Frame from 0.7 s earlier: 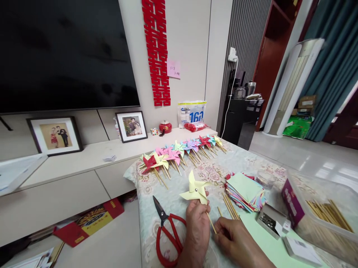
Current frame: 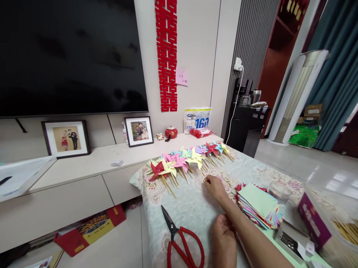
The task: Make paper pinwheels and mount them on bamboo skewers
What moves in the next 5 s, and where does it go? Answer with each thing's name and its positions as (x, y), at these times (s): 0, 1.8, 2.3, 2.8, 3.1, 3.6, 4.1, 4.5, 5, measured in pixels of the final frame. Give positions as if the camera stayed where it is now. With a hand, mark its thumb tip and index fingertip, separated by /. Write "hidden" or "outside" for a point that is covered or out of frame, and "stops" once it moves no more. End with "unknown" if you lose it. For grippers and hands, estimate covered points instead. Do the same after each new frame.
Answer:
right hand: (209, 183)/(205, 185) (202, 180)/(200, 179) (201, 179)/(201, 179) (248, 188)/(243, 184) (282, 204)/(276, 201) (269, 211)/(265, 201) (267, 213)/(264, 206) (266, 263)/(263, 267) (267, 243)/(265, 251)

